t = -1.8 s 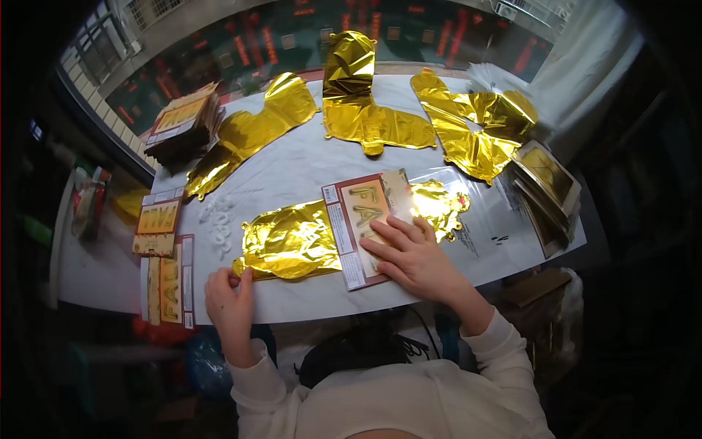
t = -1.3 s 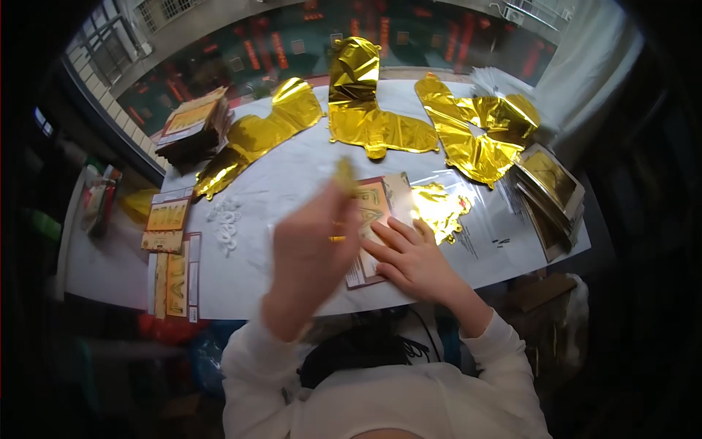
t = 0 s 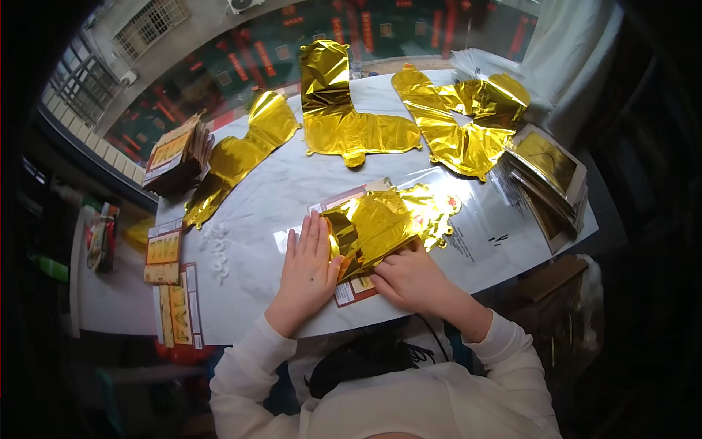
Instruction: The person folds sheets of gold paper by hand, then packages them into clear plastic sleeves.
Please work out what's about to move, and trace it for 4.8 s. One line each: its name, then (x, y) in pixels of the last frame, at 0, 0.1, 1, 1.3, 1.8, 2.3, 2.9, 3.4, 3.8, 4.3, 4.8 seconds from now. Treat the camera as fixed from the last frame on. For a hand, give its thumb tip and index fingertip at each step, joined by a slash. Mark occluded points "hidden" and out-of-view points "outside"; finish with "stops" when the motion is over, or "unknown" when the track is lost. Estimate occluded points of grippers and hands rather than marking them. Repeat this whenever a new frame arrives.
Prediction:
gold foil balloon sheet: (378, 223) (379, 223) (389, 225) (388, 224) (389, 226) (388, 228) (418, 214) (417, 222) (419, 223) (422, 213) (423, 225)
FALL printed backing card: (356, 288) (357, 287) (350, 298) (357, 295) (394, 288) (495, 248) (347, 239) (347, 237) (361, 223) (359, 231) (362, 234)
left hand: (338, 258)/(320, 220) (340, 258)/(322, 219) (358, 272)/(328, 218) (361, 277)/(327, 216) (352, 264)/(328, 217) (348, 259)/(329, 215) (362, 275)/(348, 228) (360, 275)/(351, 233) (303, 259)/(325, 220) (372, 263)/(379, 235) (375, 265)/(390, 235)
right hand: (374, 279)/(379, 274) (376, 281)/(380, 275) (354, 289)/(352, 255) (365, 307)/(369, 260) (402, 324)/(392, 313) (534, 295)/(535, 293) (396, 256)/(397, 224) (410, 280)/(409, 247) (410, 279)/(409, 248) (412, 278)/(411, 248) (481, 215)/(466, 212)

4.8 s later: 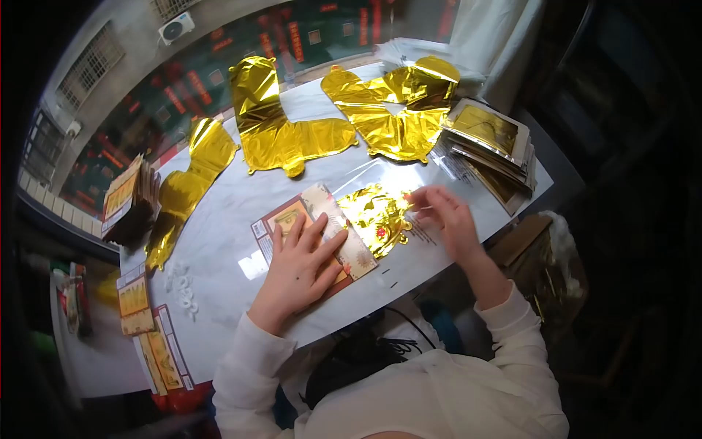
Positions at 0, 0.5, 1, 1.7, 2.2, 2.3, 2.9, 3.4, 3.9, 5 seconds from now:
gold foil balloon sheet: (373, 217) (372, 219) (373, 220) (377, 218) (378, 220) (378, 220) (371, 223) (370, 222) (363, 223) (334, 244)
right hand: (427, 195)/(412, 195) (386, 204)/(391, 179) (378, 202)/(371, 181) (362, 192)/(362, 183) (362, 204)/(365, 190) (362, 206)/(364, 190) (351, 209)/(351, 198) (350, 215)/(364, 202) (347, 210)/(365, 207) (337, 181)/(331, 190)

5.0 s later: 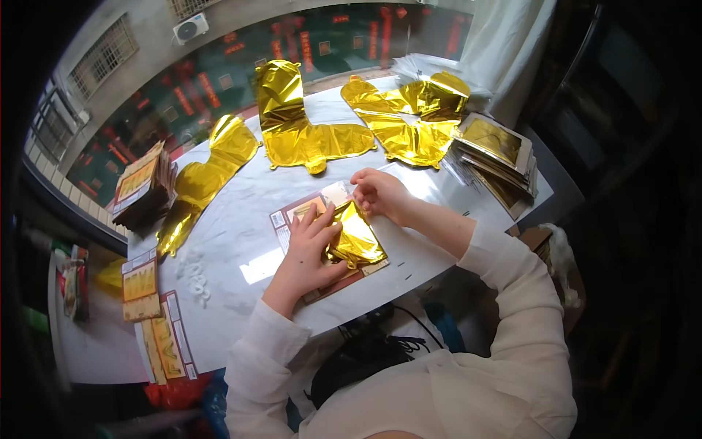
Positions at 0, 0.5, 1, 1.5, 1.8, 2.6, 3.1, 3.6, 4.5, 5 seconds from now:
gold foil balloon sheet: (353, 237) (341, 241) (334, 243) (328, 246) (328, 246) (337, 239) (337, 241) (332, 294) (392, 265) (461, 229)
FALL printed backing card: (324, 239) (319, 240) (311, 238) (280, 315) (276, 311) (267, 314) (267, 314) (267, 314) (271, 313) (299, 278)
left hand: (342, 265)/(342, 227) (345, 264)/(335, 220) (349, 281)/(302, 239) (312, 358)/(256, 316) (324, 365)/(262, 312) (368, 285)/(347, 249) (356, 278)/(340, 243) (290, 303)/(307, 293) (317, 363)/(288, 330) (255, 329)/(230, 304)
right hand: (358, 180)/(352, 188) (342, 249)/(330, 209) (342, 251)/(330, 211) (340, 251)/(331, 210) (341, 252)/(331, 211) (360, 202)/(357, 188) (353, 221)/(337, 193) (371, 270)/(349, 240) (420, 240)/(416, 242) (490, 221)/(485, 217)

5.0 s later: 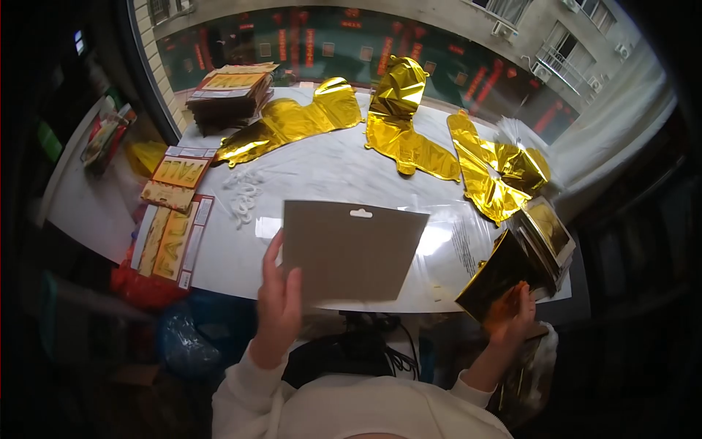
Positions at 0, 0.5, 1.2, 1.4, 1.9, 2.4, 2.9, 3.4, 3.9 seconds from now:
gold foil balloon sheet: (499, 283) (499, 284) (497, 287) (487, 282) (483, 286) (480, 286) (474, 285) (470, 291) (443, 288)
white string bundle: hidden hidden (218, 254) (216, 217) (339, 280) (348, 262) (348, 262) (351, 275) (361, 251)
white string bundle: hidden hidden (236, 269) (241, 213) stops
left hand: (293, 274)/(282, 239) (274, 248)/(265, 222) (220, 252)/(206, 231) (210, 213)/(206, 203) (343, 268)/(341, 260) (299, 303)/(298, 284) (235, 250)/(235, 238) (350, 270)/(369, 256) (349, 271)/(367, 262)
right hand: (525, 288)/(523, 283) (521, 289)/(519, 282) (521, 291)/(520, 284) (514, 287)/(514, 279) (512, 291)/(512, 283) (507, 291)/(505, 285) (504, 287)/(502, 279) (501, 291)/(500, 286) (476, 280)/(473, 274)

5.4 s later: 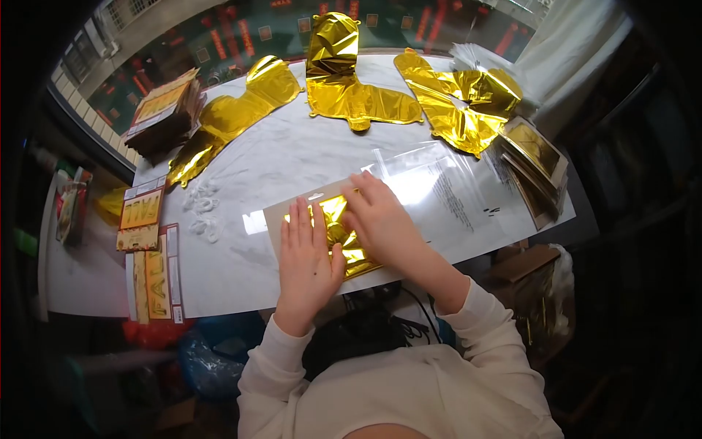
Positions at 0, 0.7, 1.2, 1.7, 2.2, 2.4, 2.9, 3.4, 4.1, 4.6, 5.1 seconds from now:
gold foil balloon sheet: (340, 236) (342, 231) (323, 267) (324, 270) (318, 279) (320, 282) (359, 315) (365, 320) (376, 319) (376, 319) (373, 313)
FALL printed backing card: (329, 230) (331, 229) (313, 266) (314, 265) (312, 272) (313, 276) (358, 309) (367, 313) (377, 314) (377, 314) (374, 308)
clear plastic sleeve: (433, 192) (433, 192) (433, 192) (433, 192) (433, 192) (433, 192) (400, 204) (388, 207) stops
left hand: (335, 246)/(316, 207) (333, 248)/(313, 207) (317, 283)/(303, 240) (320, 284)/(310, 242) (324, 313)/(321, 271) (313, 312)/(313, 274) (341, 331)/(355, 306) (347, 338)/(365, 313) (361, 339)/(378, 313) (362, 337)/(378, 311) unknown
right hand: (347, 217)/(346, 188) (369, 229)/(372, 188) (362, 290)/(360, 249) (343, 286)/(338, 241) (332, 279)/(327, 238) (361, 267)/(356, 231) (403, 262)/(400, 240) (394, 258)/(394, 239) (398, 249)/(398, 239) stops

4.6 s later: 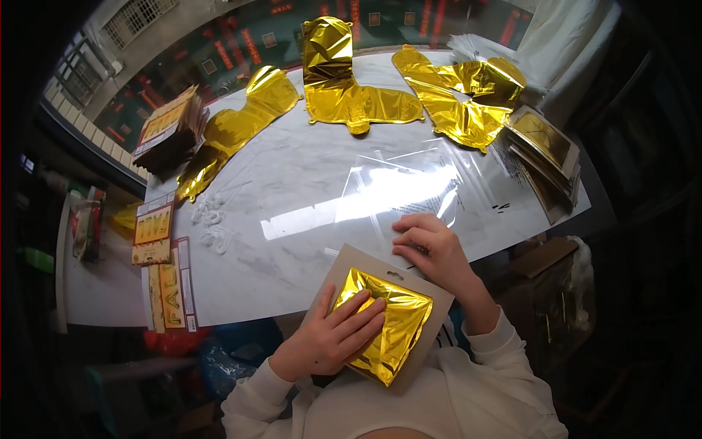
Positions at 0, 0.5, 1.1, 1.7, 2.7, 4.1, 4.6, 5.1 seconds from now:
gold foil balloon sheet: (381, 325) (378, 319) (374, 313) (374, 312) (372, 311) (374, 306) (375, 307) (380, 303)
FALL printed backing card: (383, 319) (380, 313) (378, 306) (378, 308) (373, 306) (374, 299) (377, 298) (379, 296)
right hand: (398, 251)/(401, 242) (397, 253)/(401, 243) (403, 258)/(402, 249) (396, 255)/(394, 241) (436, 258)/(434, 244) (434, 279)/(441, 276) (381, 260)/(364, 228) (385, 260)/(379, 247)

